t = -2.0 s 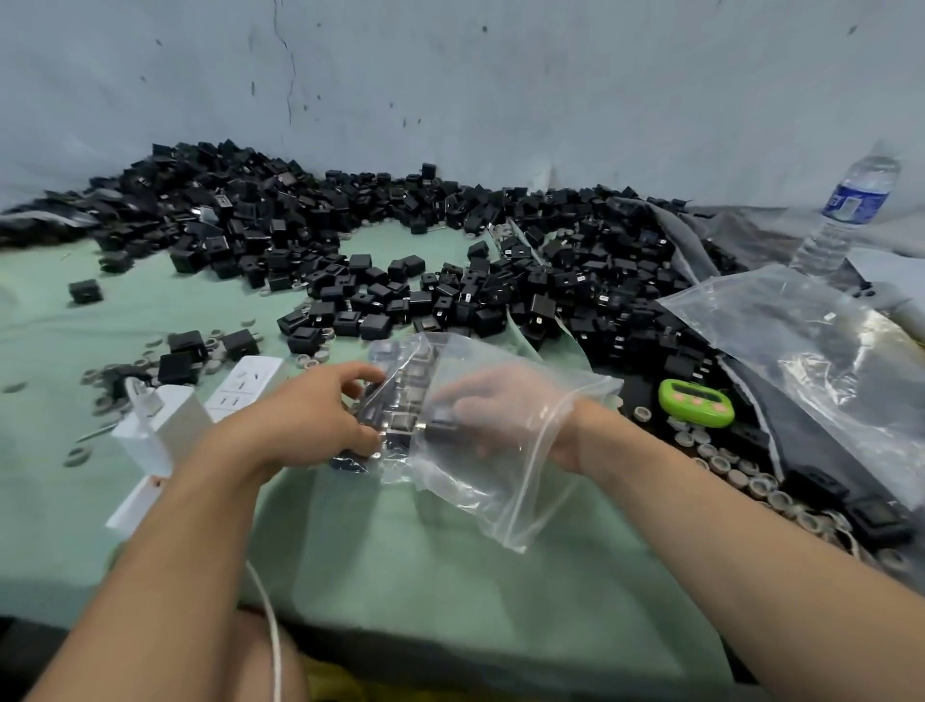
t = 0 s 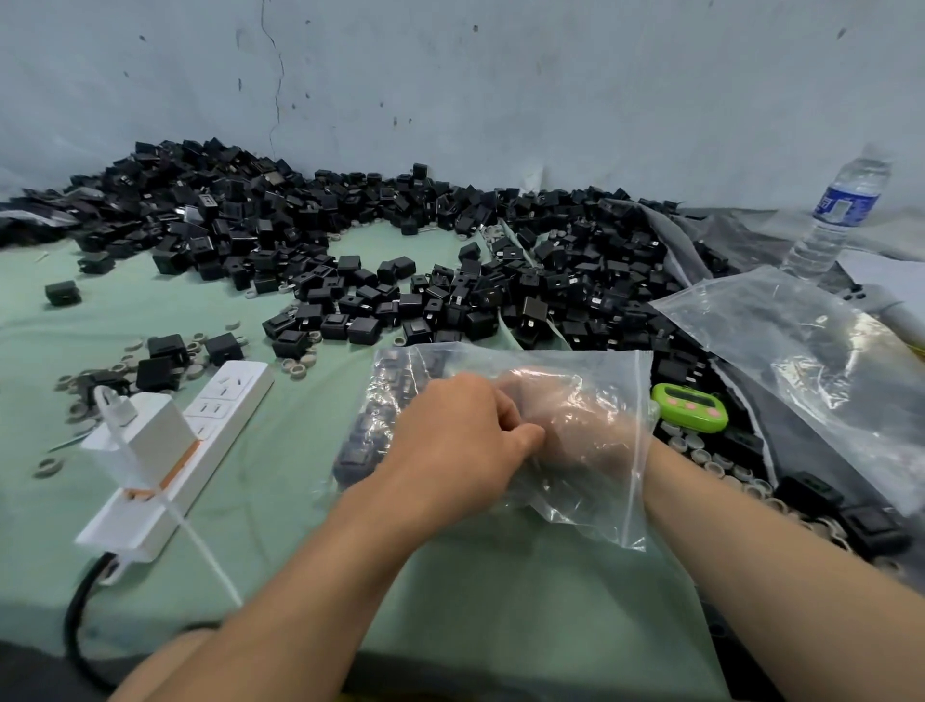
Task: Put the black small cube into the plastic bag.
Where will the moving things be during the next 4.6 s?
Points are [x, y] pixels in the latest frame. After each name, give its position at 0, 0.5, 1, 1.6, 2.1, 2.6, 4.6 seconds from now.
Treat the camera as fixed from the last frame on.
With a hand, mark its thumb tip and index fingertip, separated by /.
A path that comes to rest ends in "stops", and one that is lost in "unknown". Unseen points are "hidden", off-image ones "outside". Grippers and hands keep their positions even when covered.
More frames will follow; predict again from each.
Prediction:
small black cube: hidden hidden [504, 430] [492, 450] hidden hidden hidden
left hand: [543, 424]/[515, 452] [561, 397]/[500, 448] [392, 341]/[399, 387] [409, 446]/[390, 374] [434, 436]/[412, 341] [427, 394]/[390, 332] [438, 342]/[452, 341]
right hand: [525, 436]/[524, 454] [530, 436]/[507, 435] [486, 472]/[474, 455] [485, 474]/[453, 453] [467, 469]/[442, 433] [527, 417]/[513, 421] [497, 370]/[499, 400]

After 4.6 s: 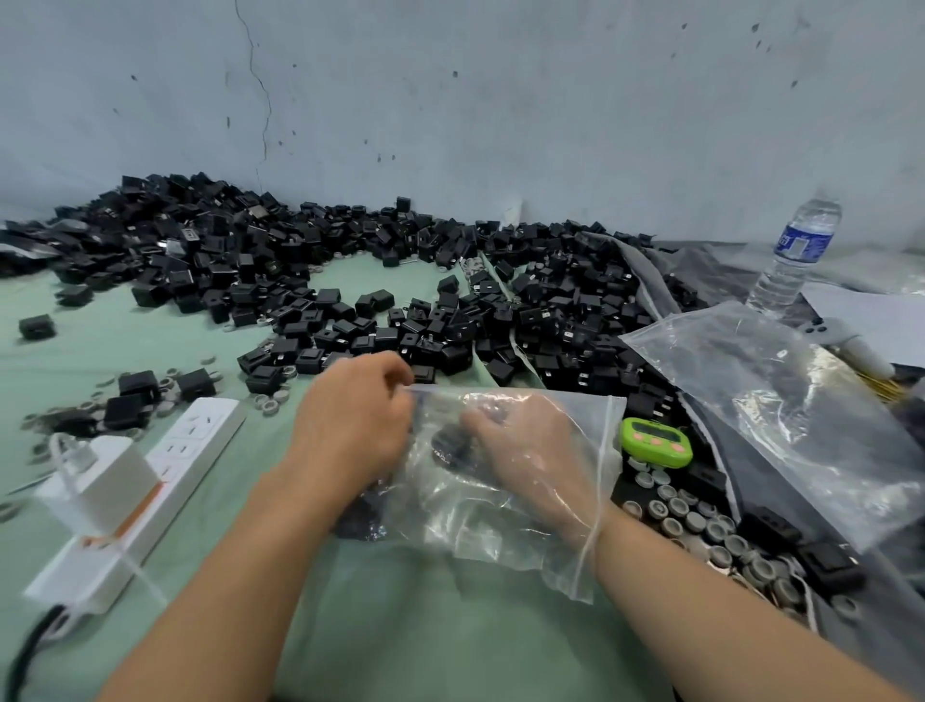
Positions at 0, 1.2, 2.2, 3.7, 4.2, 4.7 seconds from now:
clear zip plastic bag: [484, 478] [479, 483] [453, 471] [437, 461] [455, 478] [452, 477]
small black cube: [452, 446] [422, 418] hidden [416, 412] hidden hidden
left hand: [406, 380]/[420, 379] [421, 420]/[427, 373] [413, 429]/[411, 368] [597, 471]/[588, 502] [402, 425]/[407, 377] [404, 442]/[407, 376]
right hand: [465, 408]/[468, 437] [469, 442]/[434, 406] [502, 373]/[503, 369] unknown

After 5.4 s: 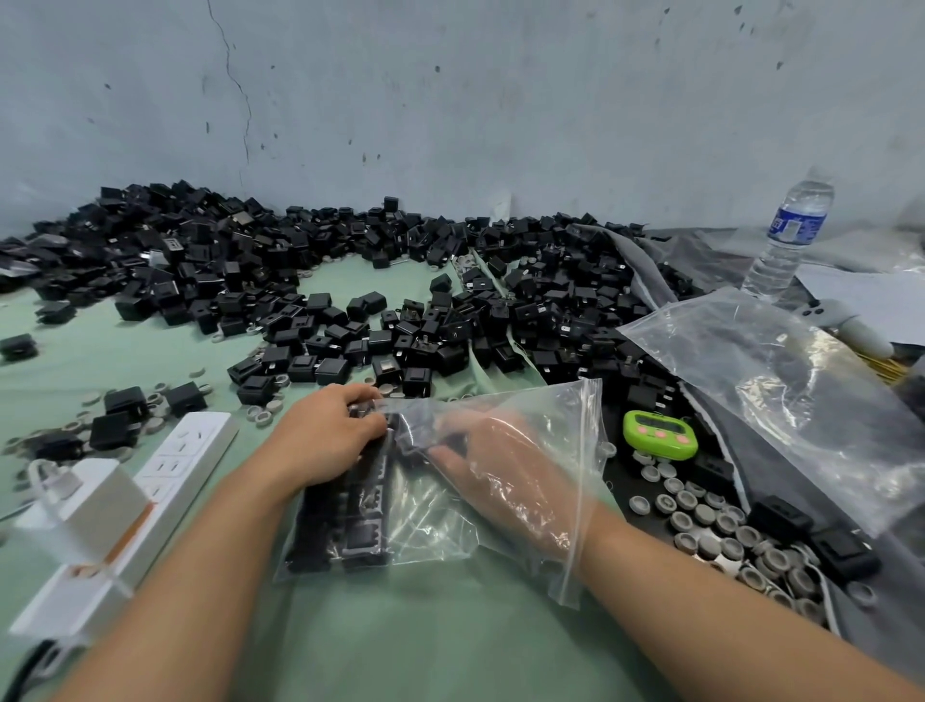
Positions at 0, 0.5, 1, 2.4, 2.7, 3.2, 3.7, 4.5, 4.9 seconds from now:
clear zip plastic bag: [451, 485] [454, 486] [456, 485] [446, 476] [449, 475] [446, 476] [466, 472] [476, 469] [472, 466]
small black cube: [448, 444] [429, 444] [440, 448] [406, 440] [406, 441] [405, 436] hidden hidden hidden
left hand: [388, 411]/[387, 399] [423, 434]/[405, 395] [421, 449]/[403, 384] [422, 464]/[399, 375] [419, 457]/[400, 376] [417, 461]/[399, 377] [430, 428]/[415, 373] [446, 440]/[423, 372] [447, 441]/[423, 373]
right hand: [409, 437]/[421, 459] [429, 455]/[414, 405] [455, 451]/[424, 422] [430, 441]/[412, 421] [419, 450]/[412, 409] [411, 448]/[401, 422] [490, 444]/[459, 443] [594, 354]/[562, 346] [586, 351]/[584, 325]

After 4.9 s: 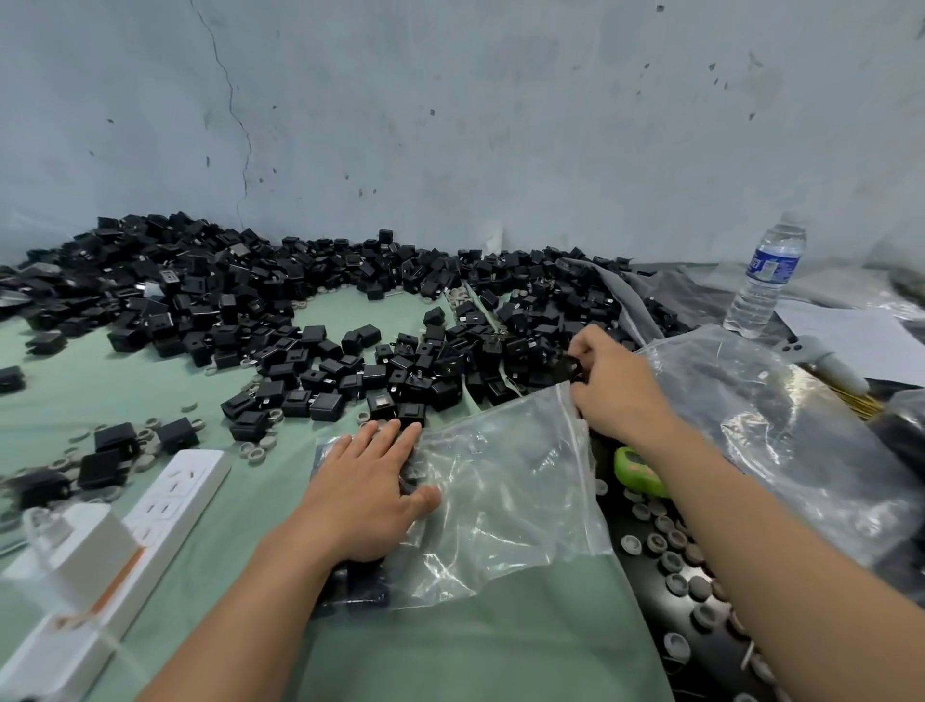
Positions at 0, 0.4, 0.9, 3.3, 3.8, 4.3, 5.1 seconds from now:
clear zip plastic bag: [465, 504] [466, 507] [450, 513] [445, 514] [463, 509] [462, 508] [444, 507]
small black cube: [572, 371] [578, 475] [513, 528] hidden hidden hidden hidden
small black cube: hidden hidden hidden hidden hidden [586, 396] [461, 475]
left hand: [440, 479]/[417, 409] [438, 478]/[417, 409] [417, 464]/[416, 418] [403, 503]/[400, 427] [427, 508]/[409, 415] [426, 508]/[410, 415] [434, 509]/[414, 414]
right hand: [577, 388]/[574, 363] [591, 487]/[587, 475] [514, 493]/[546, 503] unknown

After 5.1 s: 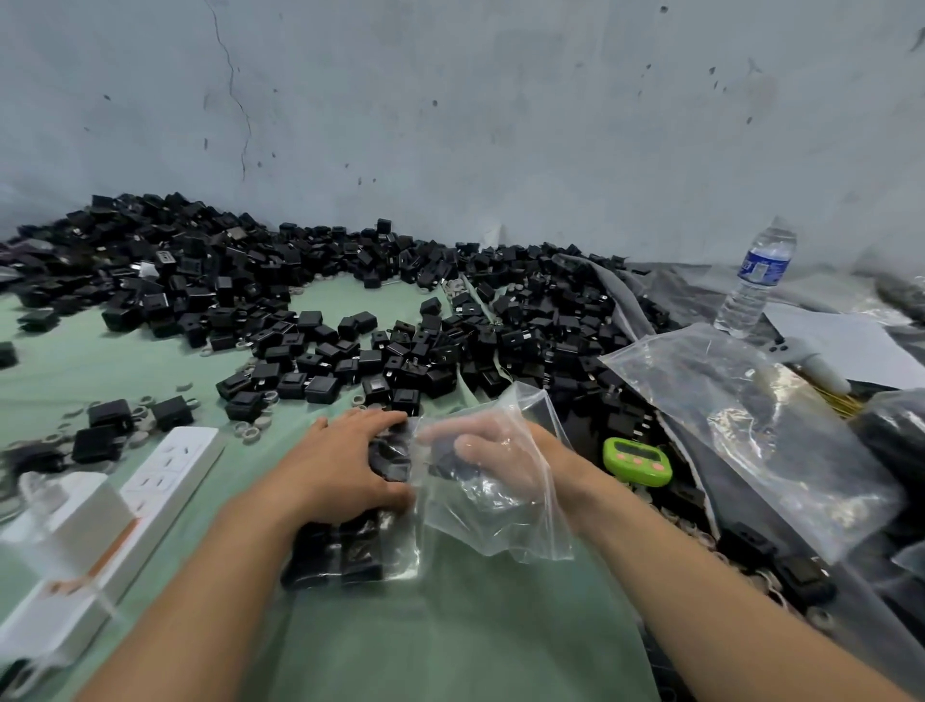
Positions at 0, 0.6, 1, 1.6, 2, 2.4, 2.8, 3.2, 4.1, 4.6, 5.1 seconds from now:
clear zip plastic bag: [437, 489] [453, 495] [458, 479] [465, 496] [450, 500] [445, 503] [434, 493] stops
small black cube: [454, 457] [476, 498] [466, 503] [452, 510] [432, 532] [417, 530] [400, 511] [405, 515] [407, 511] [420, 514] [412, 509]
left hand: [427, 491]/[409, 399] [421, 499]/[413, 401] [528, 488]/[485, 493] [446, 419]/[458, 428] [397, 462]/[412, 427] [390, 463]/[408, 425] [367, 457]/[387, 422] [390, 469]/[381, 407] [392, 527]/[400, 421] [394, 503]/[396, 407] [336, 467]/[361, 399]
right hand: [458, 450]/[434, 463] [480, 497]/[464, 499] unknown

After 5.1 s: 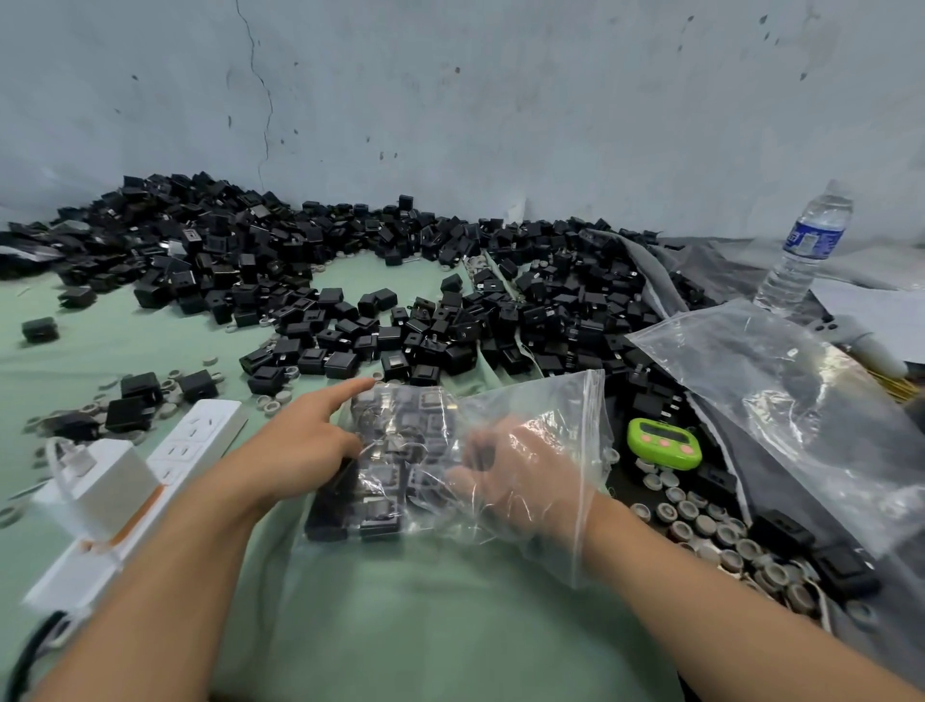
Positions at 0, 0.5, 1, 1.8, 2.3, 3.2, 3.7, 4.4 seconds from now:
clear zip plastic bag: [457, 466] [455, 467] [453, 466] [470, 468] [478, 460] [462, 452] [446, 439] [459, 459]
left hand: [355, 441]/[379, 375] [356, 429]/[376, 371] [361, 429]/[373, 374] [445, 428]/[426, 374] [442, 423]/[425, 372] [432, 480]/[430, 383] [539, 459]/[522, 483] [414, 497]/[437, 415]
right hand: [448, 468]/[467, 462] [438, 456]/[424, 420] [429, 476]/[424, 417] [436, 474]/[443, 412] [654, 372]/[653, 387] [562, 474]/[548, 454] [524, 479]/[509, 478] [518, 496]/[495, 480]

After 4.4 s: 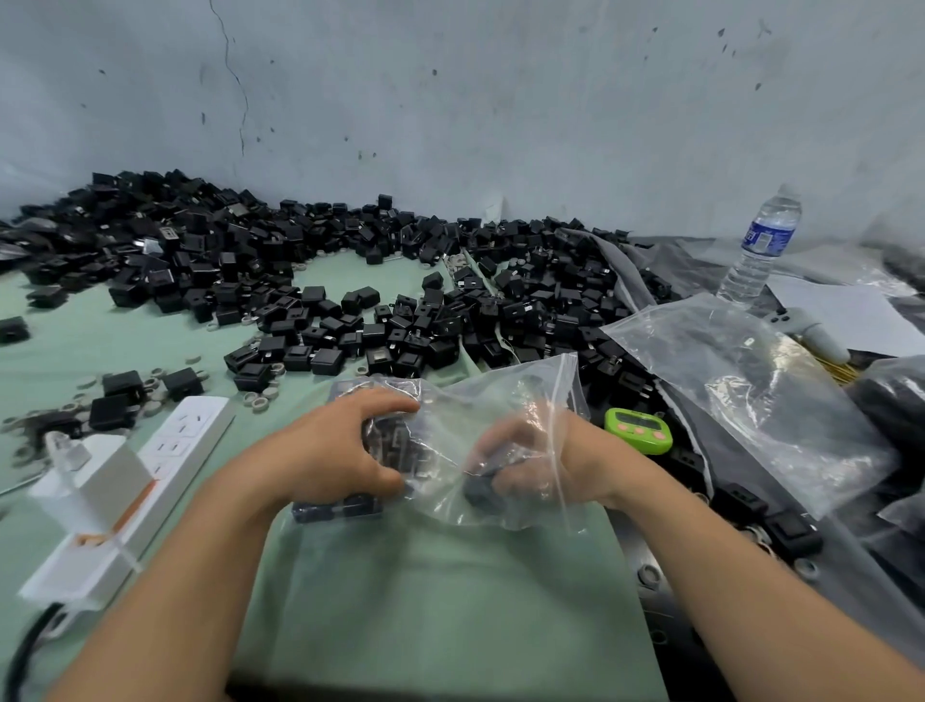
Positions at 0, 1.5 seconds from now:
clear zip plastic bag: [445, 446] [472, 449]
small black cube: [484, 489] [431, 490]
left hand: [403, 483]/[424, 406] [479, 451]/[479, 447]
right hand: [501, 478]/[480, 464] [461, 477]/[468, 485]

